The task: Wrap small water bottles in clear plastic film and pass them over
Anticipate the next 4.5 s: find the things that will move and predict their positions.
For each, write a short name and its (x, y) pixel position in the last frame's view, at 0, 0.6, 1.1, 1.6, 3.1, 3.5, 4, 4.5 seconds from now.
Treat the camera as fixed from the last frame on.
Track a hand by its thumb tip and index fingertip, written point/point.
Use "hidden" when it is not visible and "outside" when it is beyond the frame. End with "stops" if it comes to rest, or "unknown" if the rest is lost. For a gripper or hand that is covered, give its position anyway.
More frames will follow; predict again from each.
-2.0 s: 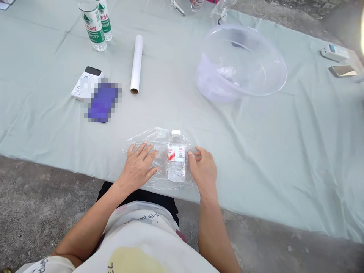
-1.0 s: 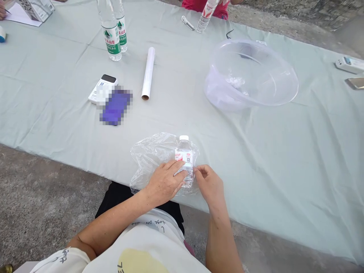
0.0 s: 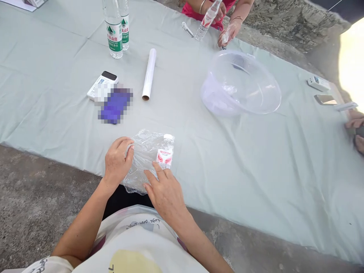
small water bottle with red and white label: (165, 157) (155, 160) (151, 158) (133, 153) (185, 145) (203, 72) (197, 72) (221, 29)
sheet of clear plastic film: (147, 158) (146, 162) (144, 164) (132, 157) (183, 144) (202, 73) (196, 74) (221, 29)
left hand: (133, 147)/(137, 144) (165, 155)/(167, 140) (158, 147)/(156, 134) (130, 152)/(126, 146) (165, 121)/(162, 125) (169, 127)/(170, 126) (171, 128)/(172, 128) (174, 128)/(175, 129)
right hand: (147, 183)/(146, 172) (131, 212)/(125, 197) (154, 173)/(164, 157) (122, 179)/(123, 164) (207, 142)/(203, 143) (210, 65)/(215, 59) (197, 63)/(200, 69) (259, 76)/(256, 79)

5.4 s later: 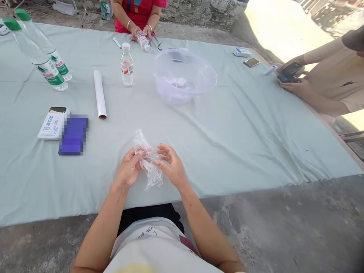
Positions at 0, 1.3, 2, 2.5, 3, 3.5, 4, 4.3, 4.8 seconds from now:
small water bottle with red and white label: (127, 65) (127, 65) (127, 65) (127, 65) (127, 65) (127, 67) (139, 113) (155, 165) (157, 165)
sheet of clear plastic film: (147, 159) (147, 174) (146, 178) (142, 169) (144, 169) (143, 171) (140, 171) (137, 173) (137, 174)
left hand: (145, 151)/(145, 149) (145, 169)/(144, 167) (122, 164)/(118, 162) (123, 163)/(128, 160) (144, 175)/(142, 156) (147, 178)/(141, 153) (145, 177)/(140, 153) (144, 177)/(140, 154) (131, 166)/(130, 153)
right hand: (155, 161)/(158, 148) (150, 163)/(147, 166) (169, 155)/(165, 157) (168, 157)/(167, 154) (145, 105)/(152, 94) (128, 72)/(134, 66) (146, 123)/(145, 132) (153, 167)/(158, 165) (165, 160)/(167, 153)

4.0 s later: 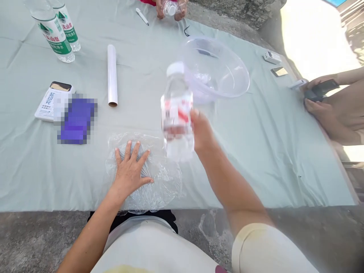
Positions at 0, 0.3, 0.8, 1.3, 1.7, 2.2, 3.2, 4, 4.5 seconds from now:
small water bottle with red and white label: (177, 114) (171, 175) (172, 173) (172, 174) (148, 174) (134, 179) (80, 195) (134, 197) (173, 209)
sheet of clear plastic film: (146, 171) (144, 175) (152, 183) (142, 174) (133, 178) (118, 189) (75, 210) (131, 200) (170, 213)
left hand: (150, 178)/(149, 151) (149, 178)/(148, 152) (139, 166)/(139, 151) (166, 183)/(170, 178) (126, 173)/(131, 172) (128, 144)/(131, 139) (89, 181)/(90, 168) (128, 207)/(132, 173) (144, 214)/(155, 185)
right hand: (175, 126)/(165, 133) (165, 172)/(168, 170) (177, 165)/(178, 156) (176, 170)/(175, 174) (128, 198)/(127, 186) (112, 233)/(113, 217) (93, 213)/(86, 205) (171, 156)/(166, 155) (189, 167)/(181, 167)

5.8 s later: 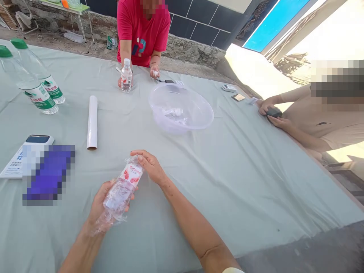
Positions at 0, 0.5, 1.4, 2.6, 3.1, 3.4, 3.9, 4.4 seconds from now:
small water bottle with red and white label: (126, 76) (126, 76) (126, 76) (131, 183) (126, 203) (125, 204) (124, 207) (124, 200)
small water bottle with red and white label: (125, 186) (129, 117) (139, 82) stops
sheet of clear plastic film: (123, 190) (132, 118) (143, 79) stops
sheet of clear plastic film: hidden hidden hidden hidden hidden hidden (178, 109) (149, 220)
left hand: (120, 182)/(131, 183) (105, 161)/(109, 161) (113, 166)/(113, 161) (136, 186)/(128, 170) (124, 206)/(115, 185) (125, 208)/(121, 189) (125, 220)/(126, 205) (155, 219)/(152, 209)
right hand: (141, 154)/(131, 154) (148, 119)/(146, 119) unknown

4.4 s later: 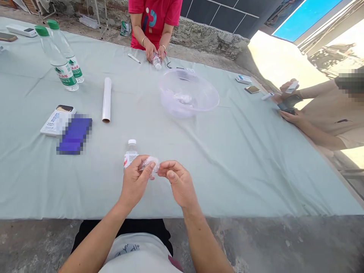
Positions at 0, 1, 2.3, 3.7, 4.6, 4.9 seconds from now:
sheet of clear plastic film: (151, 165) (164, 170) (168, 181) (176, 183) (168, 163) (165, 164)
left hand: (156, 162)/(154, 160) (141, 168)/(136, 176) (150, 175)/(150, 184) (170, 170)/(165, 175) (165, 159)/(165, 159) (173, 175)/(165, 175)
right hand: (164, 172)/(160, 166) (214, 163)/(196, 159) (192, 167)/(193, 166) (185, 178)/(179, 180) (172, 182)/(172, 178) (170, 177)/(171, 179)

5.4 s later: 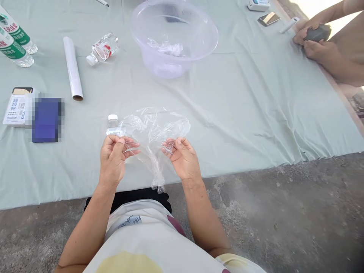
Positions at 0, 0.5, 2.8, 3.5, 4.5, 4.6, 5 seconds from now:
small water bottle with red and white label: (115, 136) (115, 136) hidden (119, 141) (151, 136) (149, 141) (153, 139)
sheet of clear plastic film: (154, 140) (143, 148) (141, 146) (142, 148) (133, 141) (132, 140) (129, 141)
left hand: (126, 137)/(121, 144) (100, 134)/(96, 140) unknown
right hand: (175, 140)/(177, 144) (181, 130)/(186, 135) (167, 143)/(172, 143) (171, 143)/(172, 146) (144, 159)/(146, 144) (158, 157)/(156, 147) (168, 148)/(168, 148)

